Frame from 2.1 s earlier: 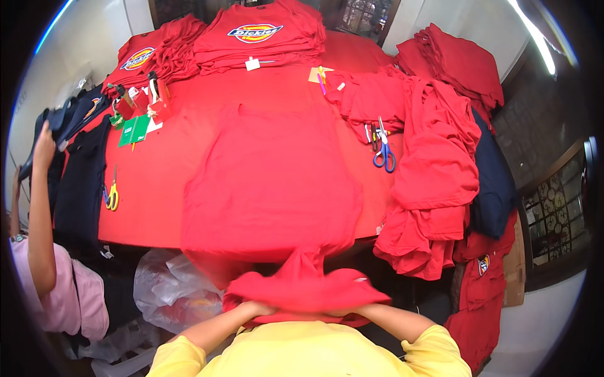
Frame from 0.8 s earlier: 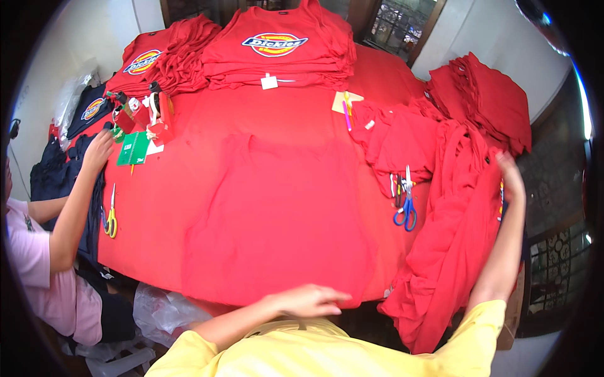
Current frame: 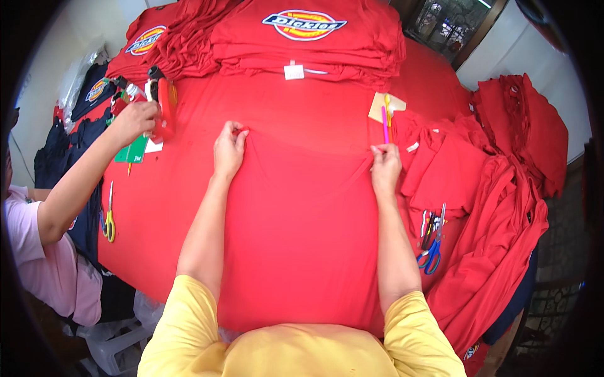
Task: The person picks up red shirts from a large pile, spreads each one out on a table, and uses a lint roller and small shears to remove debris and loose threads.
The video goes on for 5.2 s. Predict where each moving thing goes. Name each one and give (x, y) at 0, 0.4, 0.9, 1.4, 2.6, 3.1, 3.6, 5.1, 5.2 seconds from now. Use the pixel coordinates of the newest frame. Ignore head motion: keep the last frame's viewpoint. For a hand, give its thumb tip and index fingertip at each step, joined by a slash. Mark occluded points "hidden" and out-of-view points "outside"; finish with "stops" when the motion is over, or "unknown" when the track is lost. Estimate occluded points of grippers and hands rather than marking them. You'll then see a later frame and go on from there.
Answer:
red tank top: (302, 240) (296, 263) (296, 260) (278, 252) (312, 256) (306, 247) (292, 250) (292, 208) (294, 207)
left hand: (244, 136)/(238, 134) (225, 220)/(230, 216) (229, 218)/(233, 209) (195, 254)/(185, 245) (361, 179)/(365, 166) (263, 188)/(259, 173) (192, 289)/(192, 287) (199, 267)/(194, 250) (196, 273)/(192, 257)
right hand: (374, 149)/(378, 151) (367, 231)/(367, 235) (368, 224)/(369, 230) (248, 149)/(236, 138) (382, 286)/(391, 286) (320, 318)/(316, 314) (366, 318)/(370, 316) (390, 267)/(386, 253) (395, 278)/(390, 263)

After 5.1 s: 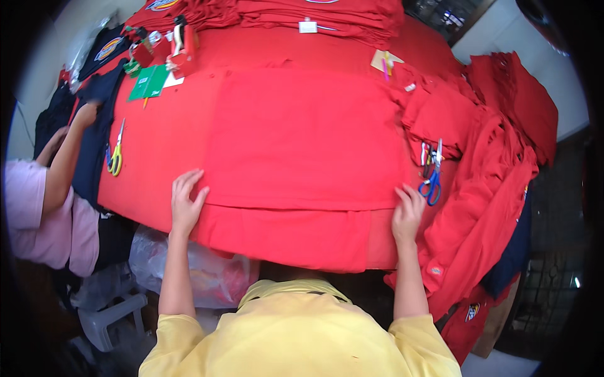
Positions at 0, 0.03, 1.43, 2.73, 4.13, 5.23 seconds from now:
red tank top: (304, 146) (306, 146) (307, 136) (314, 174) (301, 248) (483, 270)
left hand: (211, 187)/(208, 168) (206, 194)/(205, 175) (207, 163)/(208, 171) (196, 191)/(197, 171) (226, 315)/(203, 246) (356, 294)/(364, 282)
right hand: (398, 200)/(395, 183) (402, 212)/(398, 194) (407, 177)/(411, 181) (434, 256)/(437, 236) (414, 348)/(398, 317) (574, 174)/(582, 173)

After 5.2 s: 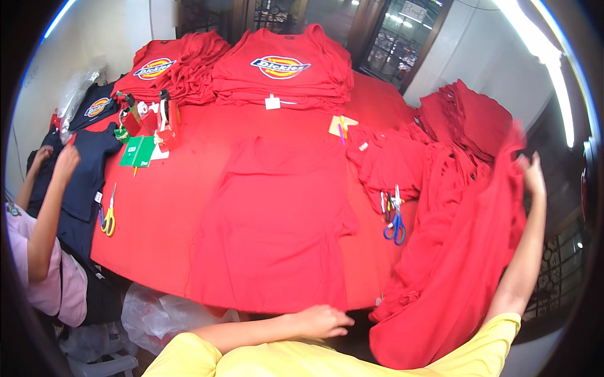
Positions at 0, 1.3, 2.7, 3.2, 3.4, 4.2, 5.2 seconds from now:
red tank top: (458, 269) (432, 223) stops
red tank top: (274, 231) (274, 231) (273, 273) (281, 350) (286, 341) (398, 311) (321, 328)
left hand: (337, 327)/(341, 317) (179, 154)/(163, 149) (221, 225)/(212, 223) (223, 373)/(220, 368) (221, 361)/(219, 354) (306, 185)/(311, 169) (236, 343)/(239, 335)
right hand: (505, 148)/(515, 142) (293, 223)/(299, 201) (319, 204)/(329, 200) (345, 351)/(341, 346) (356, 310)/(348, 306) (463, 272)/(456, 273) (411, 316)/(411, 308)

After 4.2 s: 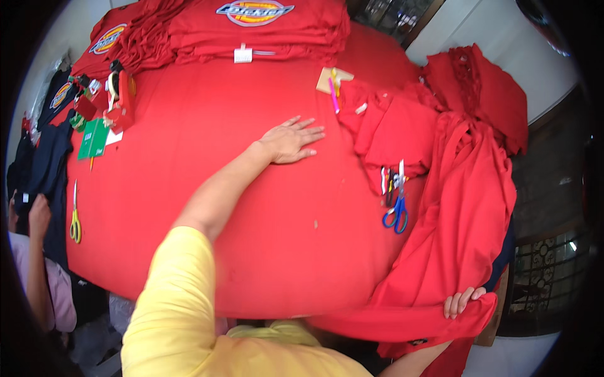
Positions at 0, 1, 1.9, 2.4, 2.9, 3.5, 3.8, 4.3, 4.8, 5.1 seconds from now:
red tank top: (401, 323) (310, 347) (264, 251) (260, 254) (260, 269) (240, 266) (253, 261) (267, 256) (287, 255) (290, 251)
left hand: (313, 155)/(321, 134) (221, 341)/(225, 333) (195, 180)/(186, 174) (182, 203)/(183, 201) (183, 251)/(190, 250) (182, 310)/(171, 305) (212, 317)/(203, 311) (253, 341)/(259, 329) (326, 182)/(327, 172) (328, 169)/(326, 163)
right hand: (482, 299)/(474, 299) (413, 366)/(417, 351) (308, 164)/(311, 158) (328, 185)/(325, 184) (341, 227)/(334, 227) (185, 191)/(179, 183) (217, 171)/(213, 168) (362, 251)/(368, 245) (358, 284)/(370, 278) (362, 283)/(372, 279)

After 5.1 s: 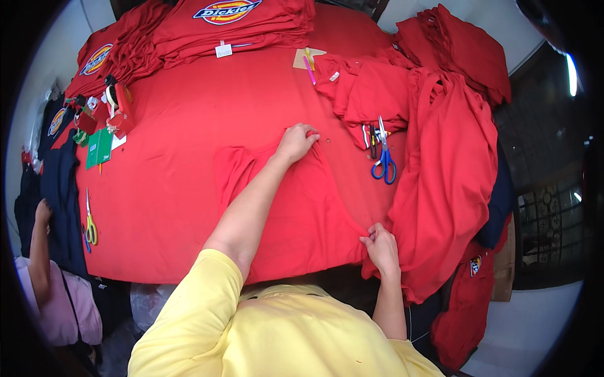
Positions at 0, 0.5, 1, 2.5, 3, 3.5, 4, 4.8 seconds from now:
red tank top: (293, 217) (268, 219) (305, 219) (222, 177) (218, 162) (224, 162) (226, 172) (258, 219)
left hand: (316, 137)/(314, 132) (219, 191)/(213, 186) (218, 275)/(206, 258) (158, 266)/(159, 247) (151, 239)/(158, 253) (149, 237)/(157, 246) (201, 257)/(193, 244) (217, 368)/(223, 366)
right hand: (363, 239)/(373, 234) (328, 272)/(326, 263) (392, 176)/(390, 183) (347, 188)/(333, 181) (336, 156)/(342, 161) (335, 160)/(340, 163) (334, 204)/(333, 202) (272, 169)/(263, 156)

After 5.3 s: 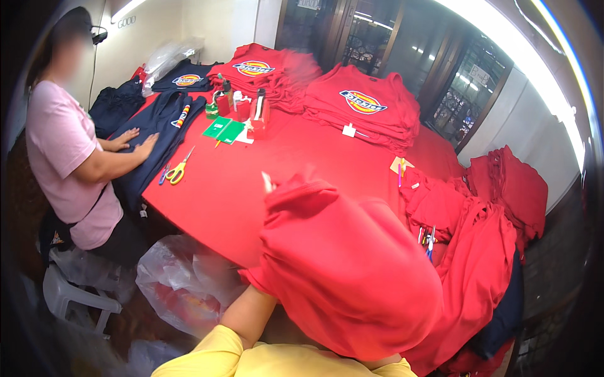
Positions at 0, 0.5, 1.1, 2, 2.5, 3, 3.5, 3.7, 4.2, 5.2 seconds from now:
red tank top: (344, 269) (287, 346) (284, 356) (290, 347) (288, 335) (293, 349) (281, 328) (277, 327) (310, 301) (334, 245)
left hand: (296, 231)/(296, 216) (279, 347)/(289, 342) (272, 354)/(283, 332) outside (210, 320)/(218, 312) (233, 336)/(240, 333) (227, 327)/(237, 320) (229, 327)/(235, 324) (220, 265)/(235, 262) (303, 164)/(308, 170)
right hand: (354, 283)/(352, 270) (337, 340)/(332, 332) (321, 374)/(326, 344) (327, 350)/(331, 347) (366, 357)/(368, 355) (380, 347)/(379, 342) (332, 359)/(315, 360) (318, 348)/(309, 354) (394, 334)/(386, 322) (400, 207)/(390, 203)

